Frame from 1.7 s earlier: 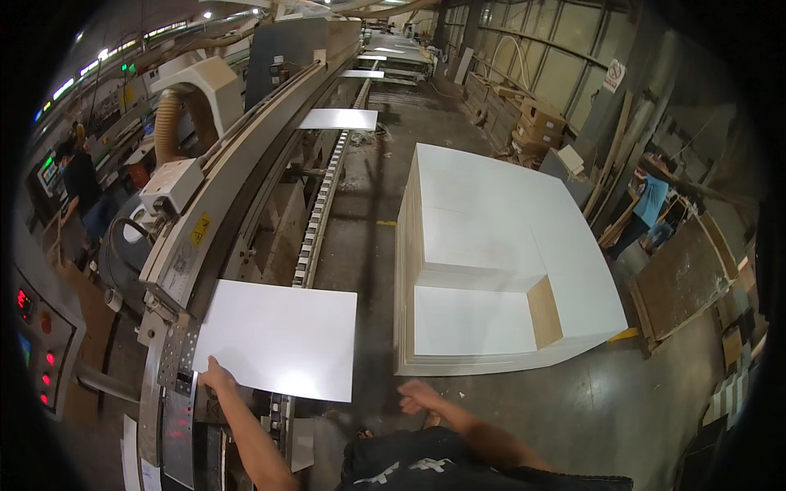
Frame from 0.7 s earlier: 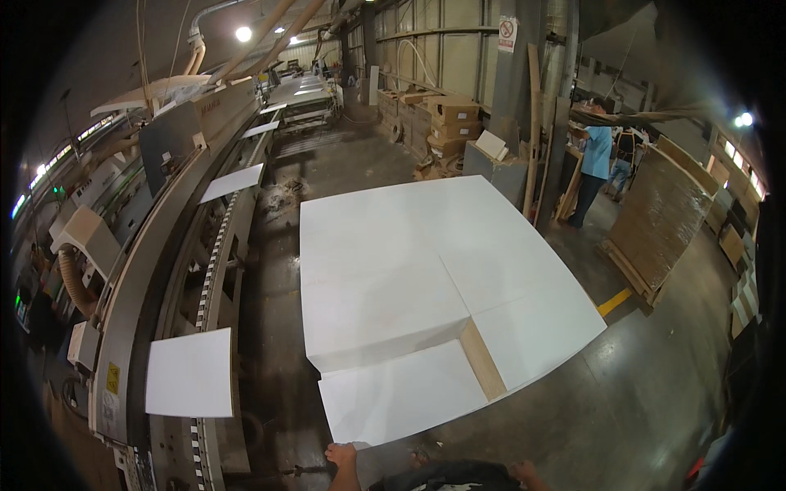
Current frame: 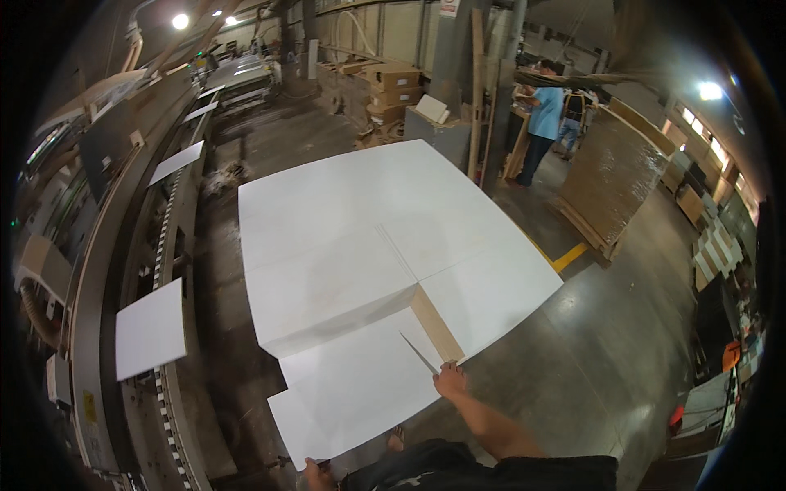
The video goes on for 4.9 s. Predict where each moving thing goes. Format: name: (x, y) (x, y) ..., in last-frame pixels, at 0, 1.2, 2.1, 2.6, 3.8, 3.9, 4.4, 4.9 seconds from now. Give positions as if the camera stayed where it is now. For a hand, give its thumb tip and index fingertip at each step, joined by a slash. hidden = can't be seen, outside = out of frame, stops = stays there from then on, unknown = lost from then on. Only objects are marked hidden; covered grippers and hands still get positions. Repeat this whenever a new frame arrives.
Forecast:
white rectangular panel: (356, 399) outside outside outside (164, 206) stops
white rectangular panel: hidden (344, 380) (344, 380) (344, 380) (364, 366) (364, 368) (359, 411) (312, 464)
left hand: (303, 458)/(315, 457) outside outside outside (329, 424)/(311, 426) (326, 425)/(310, 430) (314, 471)/(318, 474) outside
right hand: (437, 375)/(448, 367) outside/(303, 490) outside outside (488, 424)/(489, 425) (487, 424)/(488, 424) (434, 379)/(440, 369) (409, 417)/(419, 422)

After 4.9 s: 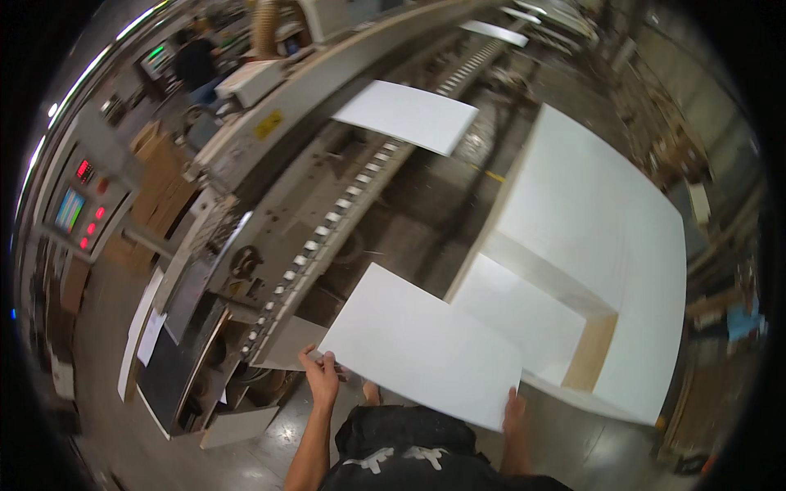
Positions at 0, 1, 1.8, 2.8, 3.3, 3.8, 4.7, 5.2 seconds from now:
white rectangular panel: (424, 347) (258, 323) (271, 289) (497, 46) stops
white rectangular panel: (522, 317) (522, 317) (522, 317) (522, 317) (513, 321) (509, 330) (404, 332) (271, 325)
left hand: (329, 353)/(320, 349) (217, 316)/(213, 322) (225, 287)/(219, 291) (434, 311)/(423, 296) (445, 316)/(434, 311) (436, 325)/(429, 320) (317, 347)/(313, 350) (220, 356)/(222, 359)
right hand: (509, 390)/(504, 400) (325, 385)/(336, 389) (330, 356)/(347, 361) (473, 421)/(475, 429) (505, 439)/(501, 447) (505, 449)/(501, 458) (501, 381)/(499, 389) (400, 349)/(413, 353)

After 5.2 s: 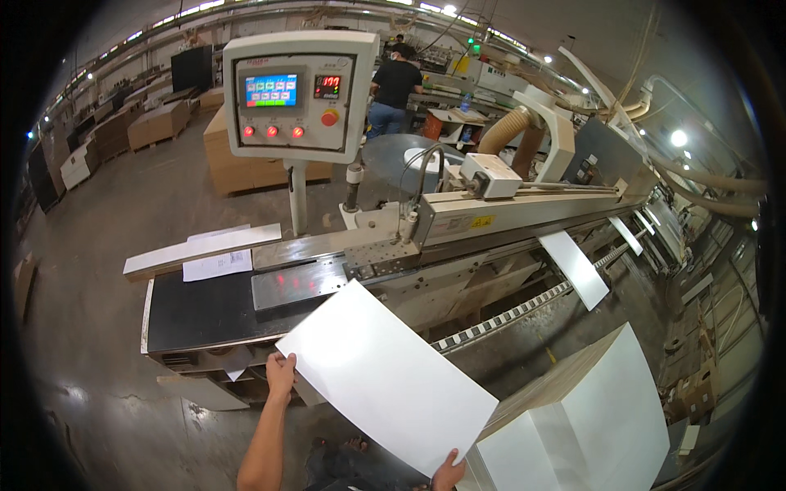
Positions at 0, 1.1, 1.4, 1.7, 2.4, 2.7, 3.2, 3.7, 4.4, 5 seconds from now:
white rectangular panel: (383, 374) (370, 335) (405, 333) (447, 337) (546, 341) stops
white rectangular panel: (516, 457) (516, 457) (516, 457) (516, 457) (516, 457) (504, 469) (503, 472) (488, 473) (434, 417) (364, 374)
left hand: (292, 355)/(288, 356) (322, 313)/(310, 310) (351, 304)/(337, 300) (376, 293)/(362, 290) (478, 447)/(468, 431) (467, 446)/(455, 435) (461, 451)/(450, 436) (424, 438)/(419, 441) (356, 381)/(348, 386) (303, 338)/(296, 338)
right hand: (455, 450)/(455, 458) (385, 444)/(378, 458) (419, 430)/(409, 444) (443, 411)/(437, 419) outside outside outside outside outside (393, 464)/(400, 464)

